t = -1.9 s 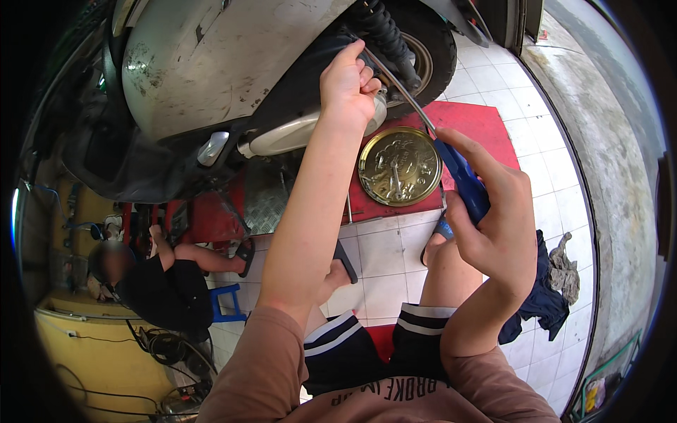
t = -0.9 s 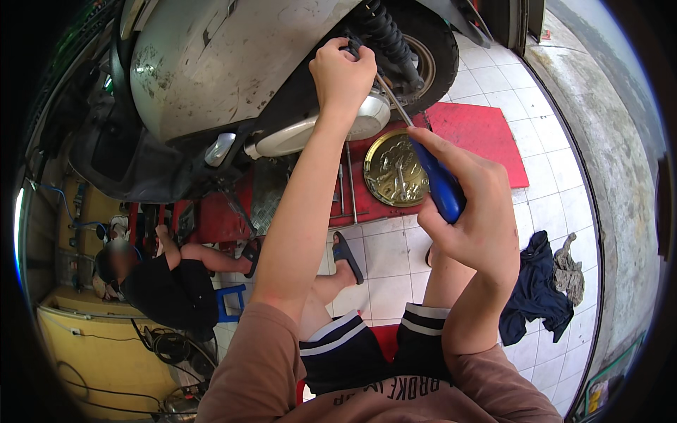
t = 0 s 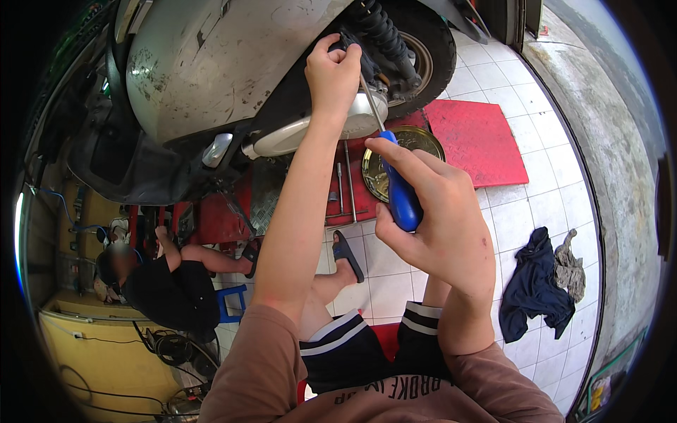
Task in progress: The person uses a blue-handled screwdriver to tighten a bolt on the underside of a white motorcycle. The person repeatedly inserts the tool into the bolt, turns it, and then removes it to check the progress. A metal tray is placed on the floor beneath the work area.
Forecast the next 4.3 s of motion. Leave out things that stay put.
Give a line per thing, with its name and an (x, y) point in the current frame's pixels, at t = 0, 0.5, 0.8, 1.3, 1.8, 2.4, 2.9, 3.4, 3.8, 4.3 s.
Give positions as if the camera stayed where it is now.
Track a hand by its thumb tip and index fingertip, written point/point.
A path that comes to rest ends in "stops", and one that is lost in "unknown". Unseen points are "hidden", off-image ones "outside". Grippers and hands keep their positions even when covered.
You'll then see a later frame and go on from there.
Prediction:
blue-handled screwdriver: (388, 140) (373, 139) (358, 163) (357, 152) (361, 146) (363, 149) (370, 145) (368, 146) (368, 143) (359, 146)
left hand: (355, 48)/(342, 39) (337, 115)/(357, 117) (338, 213)/(375, 225) (381, 212)/(359, 216) (386, 213)/(360, 200) (378, 222)/(386, 196) (382, 220)/(393, 192) (387, 220)/(384, 196) (380, 217)/(380, 193) (373, 217)/(375, 196)
right hand: (391, 206)/(379, 143) (361, 203)/(363, 158) (338, 201)/(354, 157) (364, 152)/(357, 163) (388, 141)/(354, 153) (389, 141)/(357, 152) (398, 137)/(367, 148) (395, 136)/(363, 142) (394, 137)/(365, 144) (390, 141)/(363, 147)

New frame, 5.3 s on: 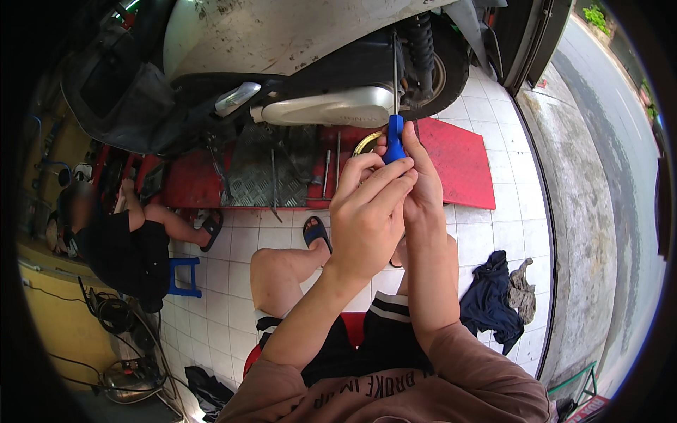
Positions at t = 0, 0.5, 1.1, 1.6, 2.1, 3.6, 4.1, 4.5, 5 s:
blue-handled screwdriver: (396, 126) (398, 121) (407, 117) (400, 119) (397, 111) (410, 110) (413, 113) (400, 111) (417, 109)
left hand: (408, 189)/(409, 169) (411, 179)/(383, 163) (414, 173)/(410, 154) (417, 172)/(408, 149) (407, 167)/(412, 155) (383, 144)/(436, 161) (437, 162)/(419, 175) (401, 171)/(392, 144) (410, 167)/(415, 130)
right hand: (412, 126)/(387, 131) (412, 123)/(385, 120) (424, 124)/(394, 114) (416, 124)/(396, 121) (423, 119)/(391, 120) (431, 118)/(403, 111) (425, 113)/(399, 127) (415, 115)/(400, 136) (434, 111)/(411, 110)

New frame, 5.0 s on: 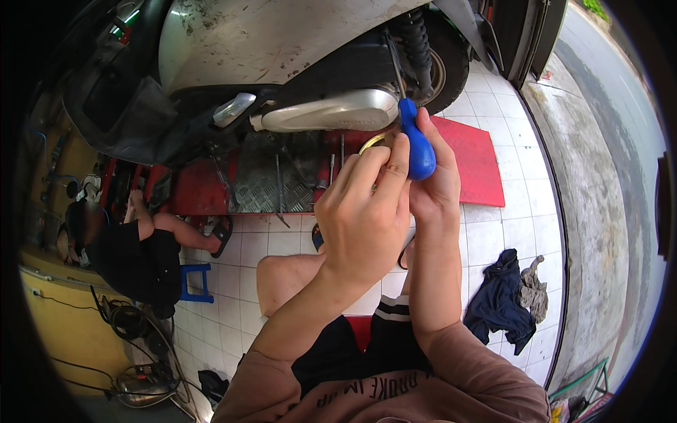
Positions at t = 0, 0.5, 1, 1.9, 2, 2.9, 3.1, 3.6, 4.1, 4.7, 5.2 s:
left hand: (403, 173)/(404, 135) (425, 168)/(395, 146) (401, 177)/(414, 159) (421, 178)/(395, 160) (420, 179)/(398, 159) (432, 187)/(410, 183) (435, 174)/(417, 188) (422, 174)/(405, 178) (388, 165)/(396, 142) (419, 160)/(435, 198) (440, 173)/(416, 203)
right hand: (427, 112)/(403, 113) (426, 115)/(392, 118) (413, 116)/(388, 131) (418, 112)/(387, 131) (419, 112)/(388, 134) (420, 111)/(400, 136) (420, 112)/(399, 134) (413, 112)/(384, 125) (420, 109)/(406, 128) (418, 106)/(390, 130) (427, 111)/(403, 125)

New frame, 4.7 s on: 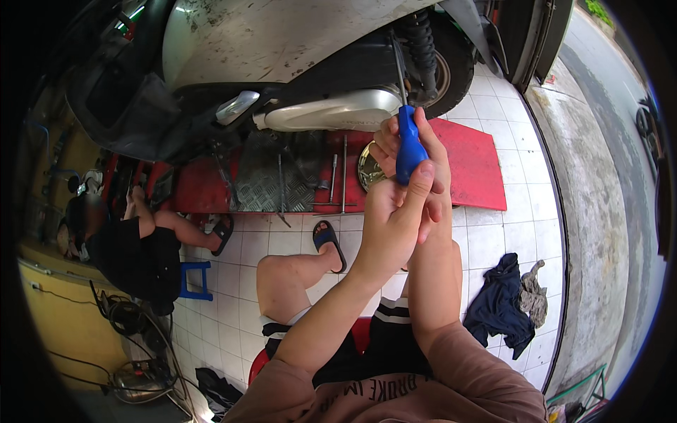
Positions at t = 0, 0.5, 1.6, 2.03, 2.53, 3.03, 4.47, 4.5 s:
blue-handled screwdriver: (407, 117) (417, 119) (420, 117) (416, 119) (445, 167) (462, 189) (424, 186) (424, 186)
left hand: (424, 161)/(439, 200) (445, 176)/(419, 205) (419, 152)/(447, 171) (436, 161)/(437, 183) (422, 242)/(404, 239) (373, 187)/(371, 185) (344, 164)/(349, 162) (344, 164)/(350, 162)
right hand: (424, 107)/(395, 130) (432, 112)/(408, 126) (436, 108)/(408, 121) (428, 111)/(400, 127) (442, 164)/(438, 174) (457, 190)/(462, 202) (433, 194)/(430, 185) (433, 195)/(430, 185)

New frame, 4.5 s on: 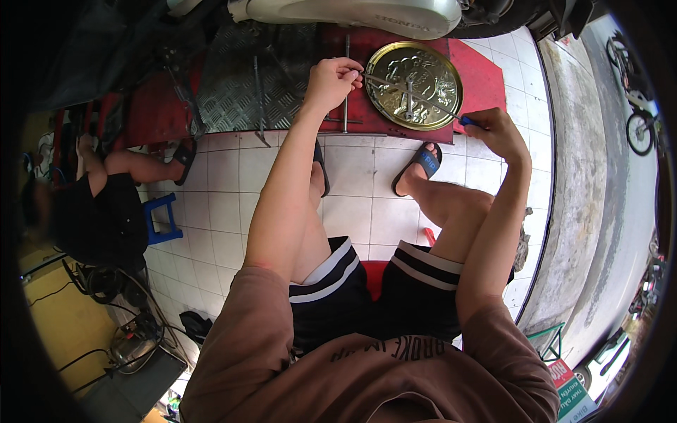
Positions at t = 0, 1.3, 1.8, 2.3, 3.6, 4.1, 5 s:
blue-handled screwdriver: (457, 117) (475, 123) (494, 120) (491, 122) (464, 125) (475, 109) (491, 118)
small screw: (361, 73) outside outside hidden hidden hidden hidden
left hand: (354, 72)/(361, 69) (488, 10)/(488, 8) (481, 2)/(481, 1) (454, 69)/(461, 77) (386, 357)/(388, 335) (397, 362)/(392, 363) (483, 175)/(501, 160)
right hand: (468, 130)/(463, 118) (466, 135)/(473, 135) (487, 125)/(490, 129) (488, 118)/(486, 125) (478, 78)/(463, 82) (482, 106)/(465, 108) (495, 109)/(473, 121)

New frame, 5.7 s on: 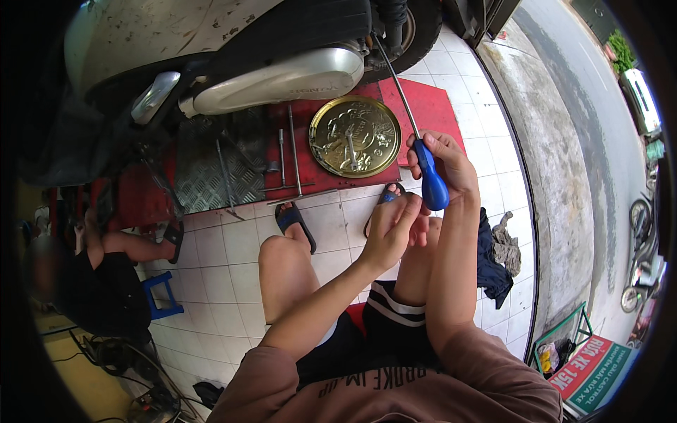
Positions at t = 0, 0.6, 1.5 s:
left hand: (417, 198)/(427, 213) (428, 197)/(432, 188) (414, 207)/(432, 191)
right hand: (424, 134)/(409, 143) (411, 136)/(397, 153) (415, 131)/(399, 149)

